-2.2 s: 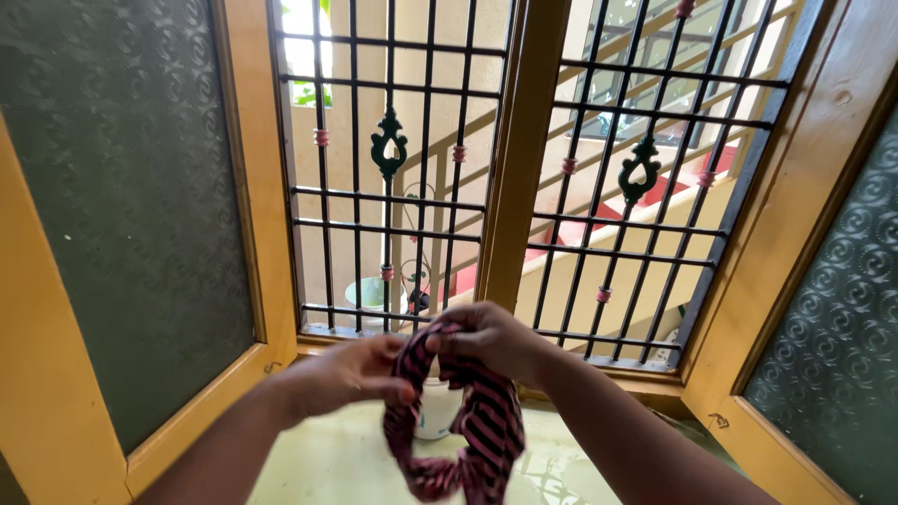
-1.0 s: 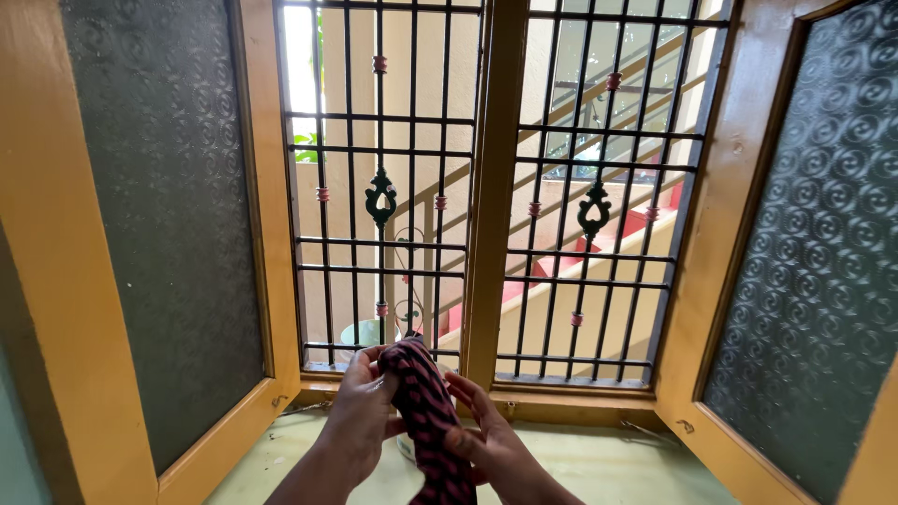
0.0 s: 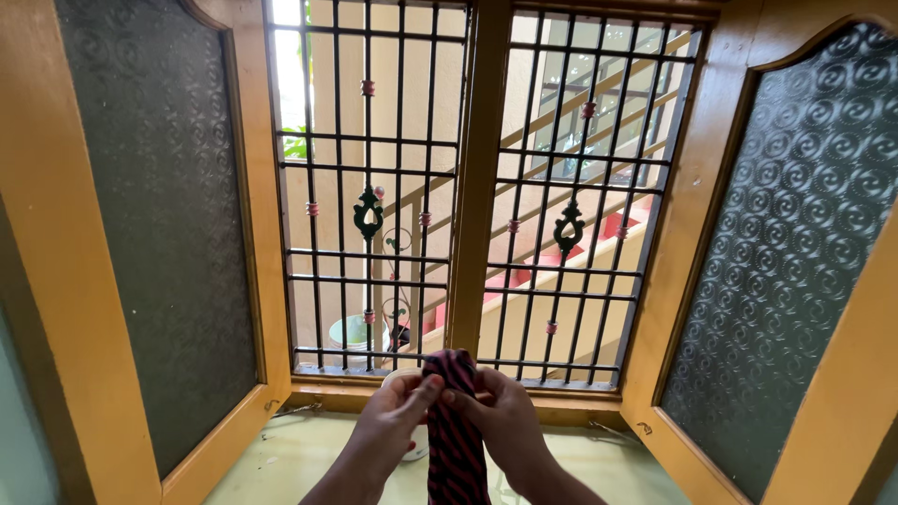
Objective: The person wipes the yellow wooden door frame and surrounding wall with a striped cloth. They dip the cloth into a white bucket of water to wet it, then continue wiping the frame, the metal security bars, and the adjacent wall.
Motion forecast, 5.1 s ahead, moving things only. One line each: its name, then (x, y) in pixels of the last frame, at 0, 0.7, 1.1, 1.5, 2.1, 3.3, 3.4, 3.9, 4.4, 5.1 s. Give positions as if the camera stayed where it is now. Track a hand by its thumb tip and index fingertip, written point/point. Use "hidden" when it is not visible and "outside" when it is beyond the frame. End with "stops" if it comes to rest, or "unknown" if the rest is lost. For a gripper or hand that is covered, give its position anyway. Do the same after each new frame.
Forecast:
pink and black striped cloth: (455, 432) (433, 422) (439, 423) (400, 395) (322, 370) (184, 199) (163, 171) (35, 52) outside outside
left hand: (431, 380)/(430, 392) (406, 342)/(419, 346) (395, 333)/(367, 305) (389, 329)/(386, 318) (323, 310)/(337, 294) (13, 183)/outside (14, 192)/outside (14, 195)/outside (5, 160)/outside outside
right hand: (449, 393)/(450, 392) (446, 374)/(456, 349) (429, 376)/(447, 321) (397, 339)/(409, 298) (311, 347)/(327, 264) (172, 107)/(180, 29) (131, 56)/outside outside outside outside

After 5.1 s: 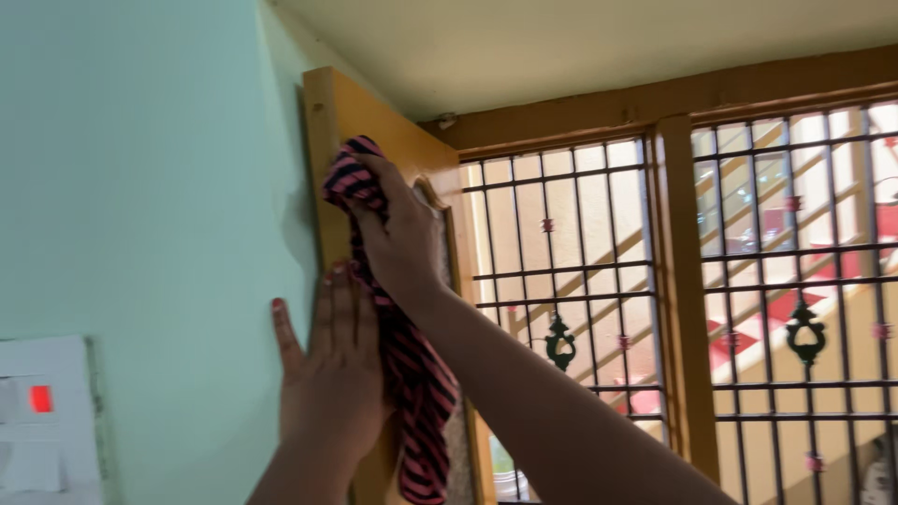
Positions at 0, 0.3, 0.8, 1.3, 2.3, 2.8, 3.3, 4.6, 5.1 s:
pink and black striped cloth: (400, 337) (404, 353) (432, 232) (435, 217) (422, 223) (458, 191) (466, 195) (472, 190) (476, 184)
left hand: (371, 371)/(358, 284) (368, 367)/(361, 287) (412, 377)/(384, 250) (447, 357)/(407, 235) (432, 317)/(401, 233) (420, 302)/(400, 237) (425, 275)/(388, 236) unknown
right hand: (353, 204)/(360, 159) (372, 235)/(379, 194) (393, 94)/(400, 65) (399, 67)/(415, 33) (407, 113)/(410, 60) (432, 102)/(420, 102) (454, 112)/(445, 108) (468, 109)/(462, 111) (474, 112)/(469, 113)

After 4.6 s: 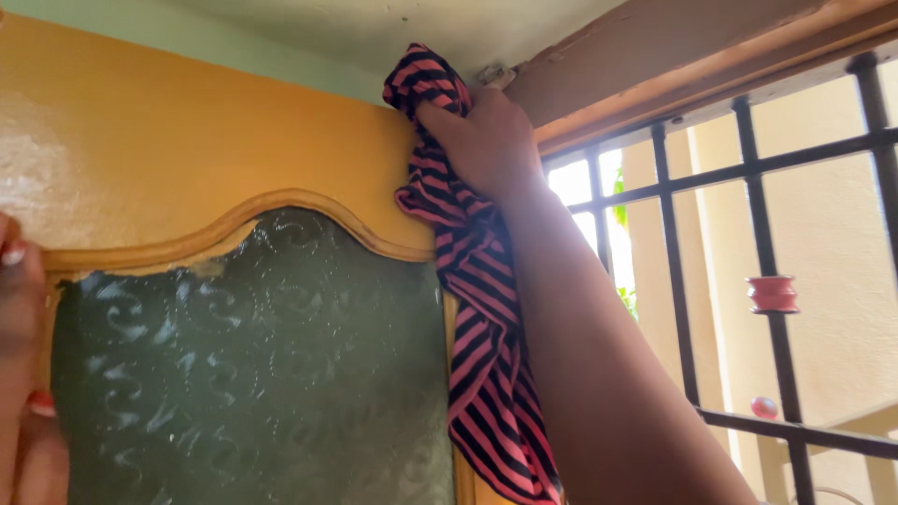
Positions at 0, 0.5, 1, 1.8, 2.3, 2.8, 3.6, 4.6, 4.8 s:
pink and black striped cloth: (473, 267) (470, 256) (461, 332) outside (440, 387) (376, 386) (388, 346) (108, 401) (94, 401)
right hand: (423, 108)/(449, 113) (429, 111)/(454, 114) (458, 180)/(505, 126) (421, 431)/(497, 323) (476, 183)/(480, 113) (369, 198)/(380, 102) (420, 144)/(398, 64) outside outside

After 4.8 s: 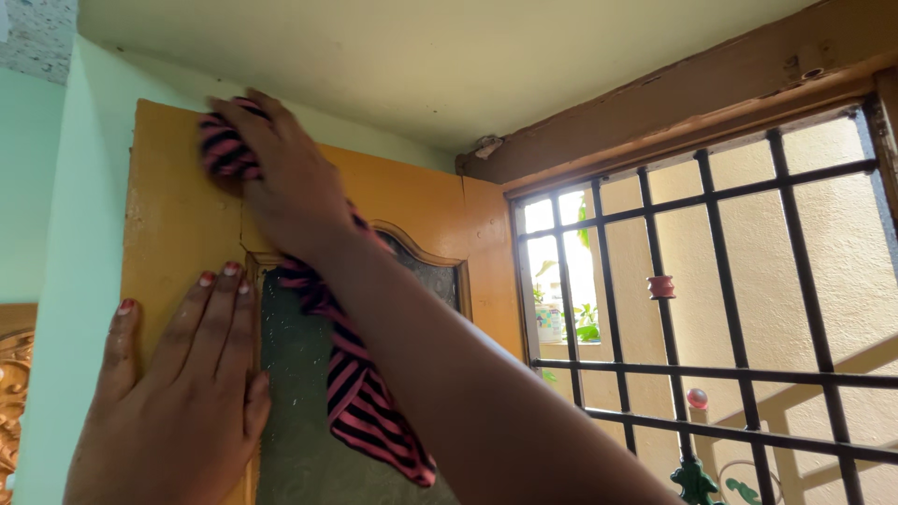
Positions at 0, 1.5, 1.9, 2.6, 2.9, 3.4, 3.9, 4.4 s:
pink and black striped cloth: (341, 323) (411, 327) (449, 336) (490, 353) (516, 386) (526, 478) (527, 326) (493, 365)
left hand: (258, 369)/(238, 284) (257, 378)/(232, 286) (239, 396)/(211, 303) (477, 380)/(474, 314) (479, 391)/(473, 325) (472, 420)/(468, 357) (479, 430)/(468, 369) (475, 428)/(470, 364)
right hand: (259, 177)/(221, 95) (406, 228)/(361, 169) (456, 234)/(426, 188) (491, 256)/(480, 208) (523, 282)/(512, 237) (531, 404)/(526, 348) (524, 198)/(528, 179) (477, 235)/(501, 198)

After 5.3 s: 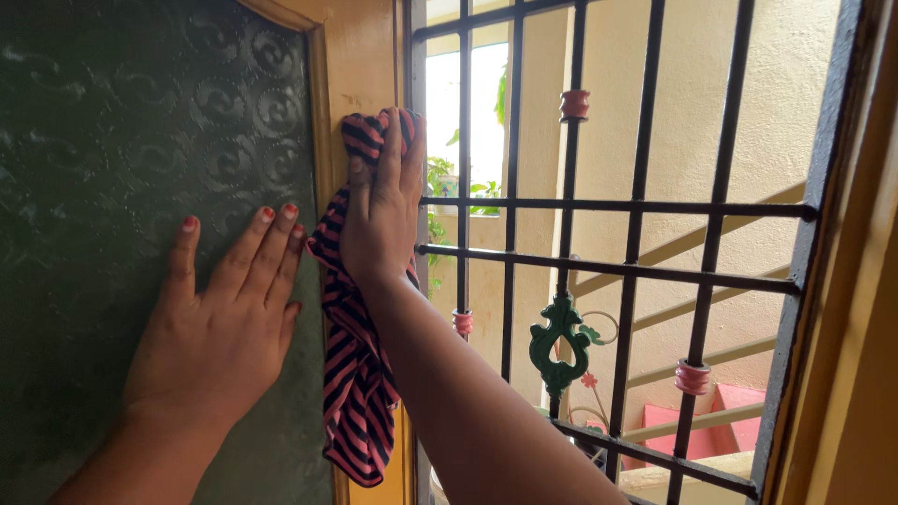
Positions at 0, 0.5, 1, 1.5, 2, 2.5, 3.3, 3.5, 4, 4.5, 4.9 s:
pink and black striped cloth: (351, 309) (361, 399) (364, 443) (359, 455) (366, 487) outside outside outside outside outside outside
left hand: (294, 306)/(291, 228) (301, 374)/(308, 289) (308, 394)/(316, 305) (292, 479)/(310, 378) (301, 462)/(313, 374) (299, 467)/(315, 383) (289, 461)/(313, 381) (285, 461)/(307, 381) (286, 458)/(308, 377) (280, 476)/(305, 400) (281, 483)/(305, 407)
right hand: (359, 160)/(395, 112) (375, 263)/(412, 217) (382, 309)/(421, 266) (383, 317)/(419, 274) (392, 352)/(433, 310) (388, 459)/(418, 416) outside/(439, 503) (457, 480)/(462, 452) (368, 425)/(394, 380) outside/(402, 477) outside

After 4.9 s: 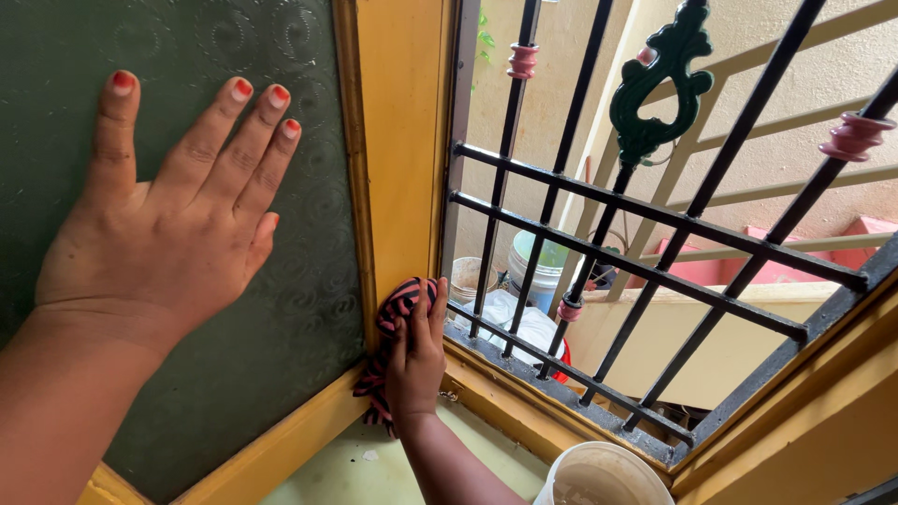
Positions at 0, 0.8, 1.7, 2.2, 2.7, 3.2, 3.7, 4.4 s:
pink and black striped cloth: (389, 348) (394, 381) (372, 256) outside hidden hidden hidden hidden
left hand: (260, 208)/(278, 117) (264, 220)/(284, 124) (234, 244)/(247, 123) (29, 238)/(7, 92) unknown
right hand: (405, 319)/(421, 281) (416, 355)/(434, 325) (391, 159)/(394, 102) unknown

